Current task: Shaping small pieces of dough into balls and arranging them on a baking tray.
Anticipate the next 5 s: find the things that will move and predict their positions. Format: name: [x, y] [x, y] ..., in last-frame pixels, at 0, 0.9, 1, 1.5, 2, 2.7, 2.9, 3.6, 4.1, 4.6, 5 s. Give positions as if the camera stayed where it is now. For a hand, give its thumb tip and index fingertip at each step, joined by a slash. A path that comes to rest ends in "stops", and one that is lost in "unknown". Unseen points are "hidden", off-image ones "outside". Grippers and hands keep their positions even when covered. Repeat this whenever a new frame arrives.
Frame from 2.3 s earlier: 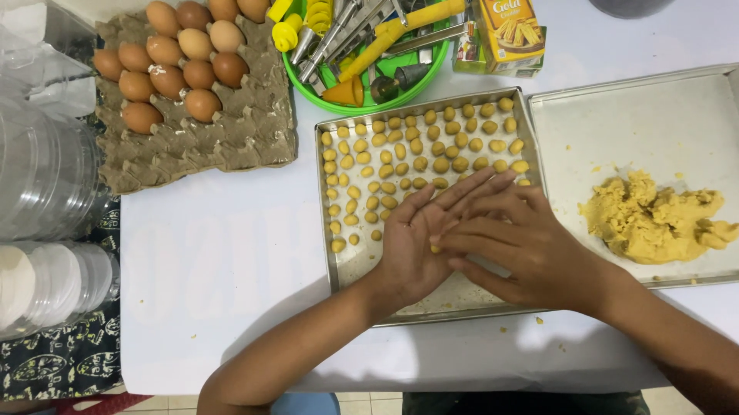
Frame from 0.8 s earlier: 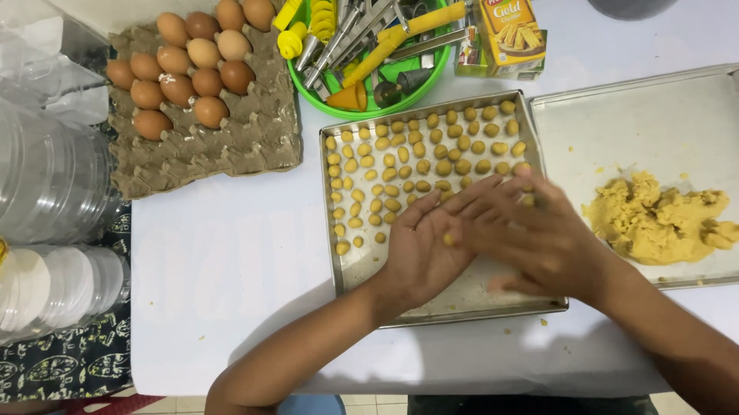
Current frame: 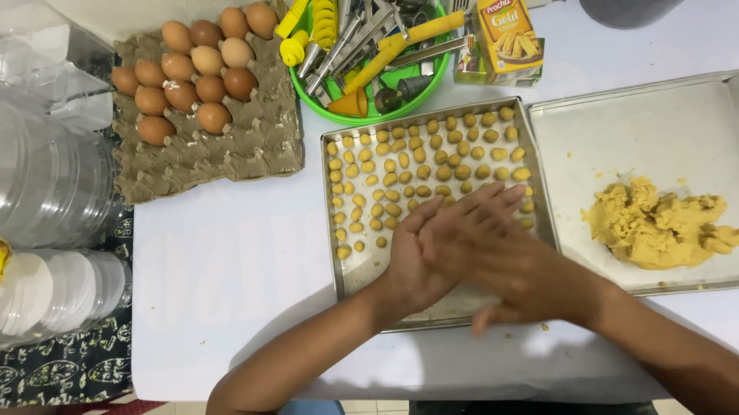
small yellow dough ball: hidden [443, 255] [440, 253] [499, 212] [483, 235] stops
small yellow dough ball: hidden hidden hidden hidden hidden hidden hidden [638, 186] [635, 178] [653, 155] [526, 201]
left hand: [448, 199]/[505, 185] [440, 193]/[495, 180] [440, 193]/[495, 179] [401, 192]/[442, 169] [400, 190]/[444, 170] [402, 192]/[447, 172] [404, 191]/[448, 173] [402, 191]/[447, 174] [402, 191]/[448, 174] [403, 191]/[449, 175] [420, 191]/[469, 178]
right hand: [473, 332]/[436, 248] [452, 269]/[443, 234] [451, 269]/[444, 242] [511, 228]/[505, 202] [491, 244]/[489, 231] [624, 178]/[620, 156] [646, 182]/[642, 171] [637, 184]/[640, 182] [640, 176]/[638, 177] [642, 163]/[638, 150] [546, 213]/[530, 192]

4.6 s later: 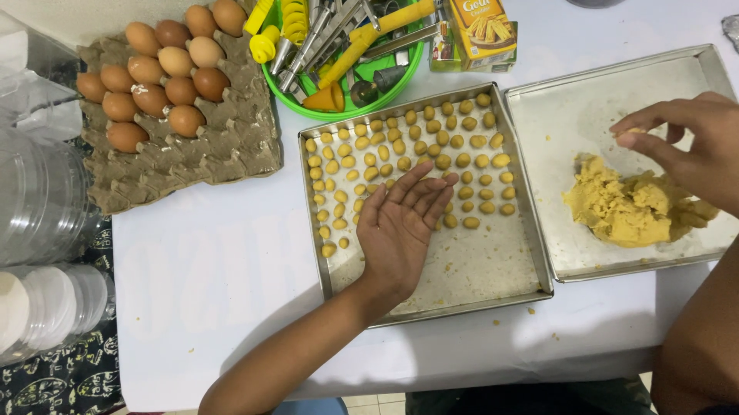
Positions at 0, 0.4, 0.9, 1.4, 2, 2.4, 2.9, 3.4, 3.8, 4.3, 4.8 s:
small yellow dough ball: [633, 134] [507, 188] [427, 239] [432, 243] [431, 240] hidden hidden hidden [441, 209] hidden hidden
left hand: [384, 185]/[429, 165] [401, 183]/[450, 167] [424, 184]/[479, 177] [426, 183]/[482, 179] [421, 183]/[476, 176] [411, 186]/[470, 170] [418, 187]/[481, 180] [405, 184]/[470, 168] [407, 183]/[475, 171] [400, 180]/[478, 171] [395, 177]/[478, 169]
right hand: [622, 142]/[618, 129] [527, 199]/[510, 178] [443, 234]/[435, 235] [443, 231]/[435, 226] [448, 236]/[439, 227] [444, 273]/[429, 235] [440, 281]/[418, 230] [462, 282]/[437, 235] [463, 265]/[441, 209] [458, 310]/[421, 243] [476, 288]/[443, 224]

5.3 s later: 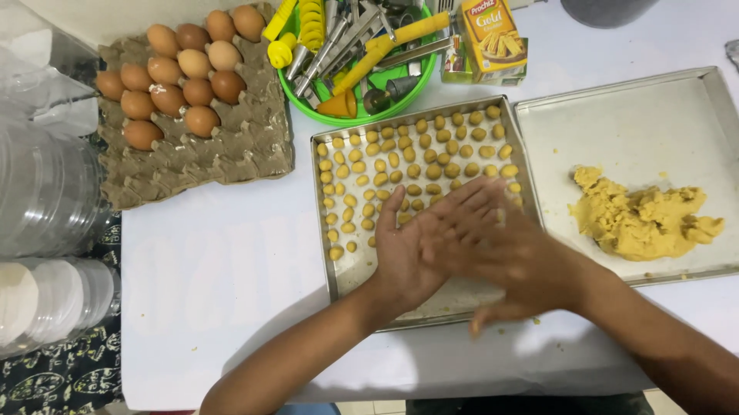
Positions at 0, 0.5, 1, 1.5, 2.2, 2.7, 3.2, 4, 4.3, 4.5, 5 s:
small yellow dough ball: hidden [447, 216] [439, 245] [447, 218] [450, 218] [444, 223] [438, 227] [505, 225] [492, 228] stops
left hand: [404, 181]/[486, 178] [404, 182]/[485, 177] [406, 184]/[488, 183] [406, 184]/[490, 181] [409, 184]/[485, 182] [400, 182]/[480, 175] [397, 179]/[471, 172] [387, 181]/[459, 168] stops
right hand: [468, 326]/[433, 247] [483, 298]/[449, 225] [477, 332]/[436, 259] [494, 299]/[449, 222] [481, 291]/[449, 209] [481, 323]/[441, 252] [469, 241]/[457, 204] [517, 234]/[502, 220] [508, 240]/[491, 228] [531, 223]/[509, 208] [594, 190]/[596, 167]

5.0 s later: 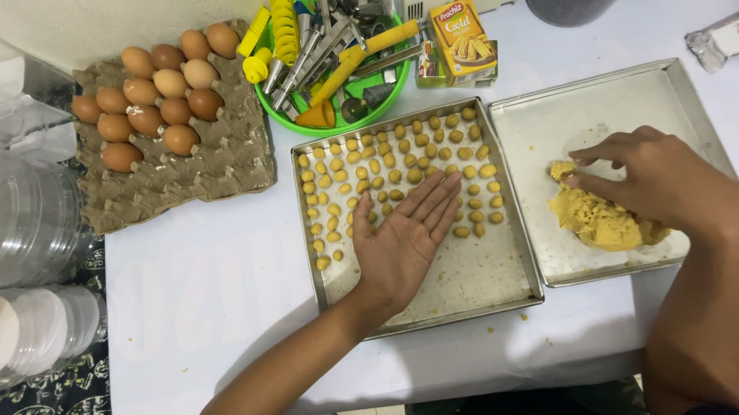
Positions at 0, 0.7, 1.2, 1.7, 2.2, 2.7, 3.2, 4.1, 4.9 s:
small yellow dough ball: hidden [558, 174] [558, 166] [560, 168] [561, 159] [474, 214] [422, 240] hidden hidden
left hand: [368, 189]/[441, 173] [369, 190]/[443, 173] [370, 189]/[444, 174] [369, 189]/[443, 173] [370, 190]/[444, 173] [375, 188]/[450, 175] [384, 187]/[464, 183] [381, 187]/[463, 180] [383, 189]/[469, 185]
right hand: [575, 184]/[575, 162] [558, 184]/[559, 171] [556, 176]/[549, 166] [556, 174]/[557, 173] [559, 168]/[551, 160] [491, 218]/[477, 198] [439, 233]/[433, 236] [440, 284]/[422, 251] [446, 319]/[412, 257]

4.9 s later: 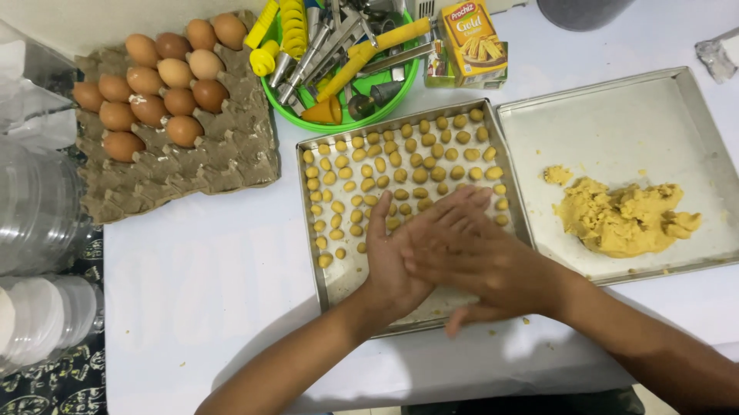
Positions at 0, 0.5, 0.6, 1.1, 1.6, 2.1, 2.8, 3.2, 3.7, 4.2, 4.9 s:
small yellow dough ball: hidden [433, 227] [432, 227] [430, 228] [418, 255] [433, 229] [418, 244] [455, 222] [508, 227] [499, 232] [509, 239]
left hand: [389, 190]/[475, 189] [388, 188]/[466, 186] [391, 190]/[467, 188] [387, 187]/[468, 186] [382, 189]/[465, 183] [387, 188]/[466, 186] [388, 187]/[463, 184] [385, 187]/[465, 182] [370, 188]/[447, 173] [370, 188]/[449, 174] [367, 194]/[444, 177]
right hand: [448, 323]/[416, 259] [466, 294]/[431, 230] [449, 318]/[418, 237] [472, 302]/[436, 241] [459, 339]/[419, 272] [480, 296]/[442, 235] [443, 253]/[434, 220] [467, 242]/[467, 222] [516, 236]/[511, 230] [513, 241]/[503, 235] [514, 219]/[507, 207]

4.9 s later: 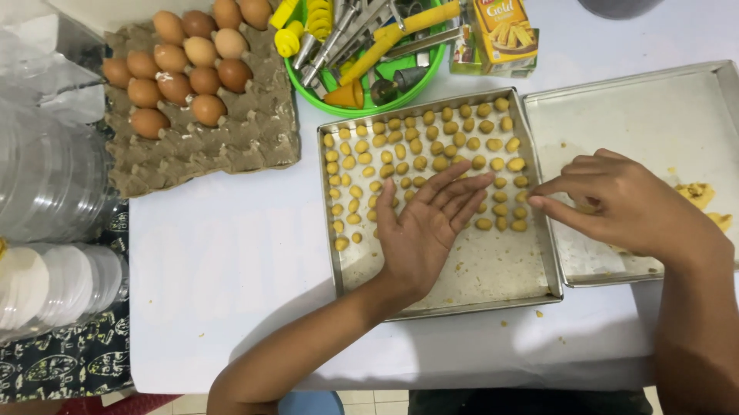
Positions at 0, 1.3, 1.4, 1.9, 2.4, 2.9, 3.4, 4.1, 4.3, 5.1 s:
left hand: [390, 178]/[469, 165] [337, 236]/[378, 212] [322, 243]/[364, 217] [306, 235]/[322, 204] [286, 226]/[300, 191] [288, 301]/[307, 264] [271, 272]/[298, 240] [316, 267]/[349, 251] [320, 259]/[345, 248] [353, 232]/[378, 220]
right hand: [538, 211]/[530, 199] [620, 262]/[649, 219] [634, 271]/[664, 224] [643, 288]/[685, 229] [658, 301]/[693, 257] [686, 315]/[721, 266] [690, 280]/[726, 239] [718, 221]/outside [714, 210]/[719, 192] [706, 205]/[721, 206]

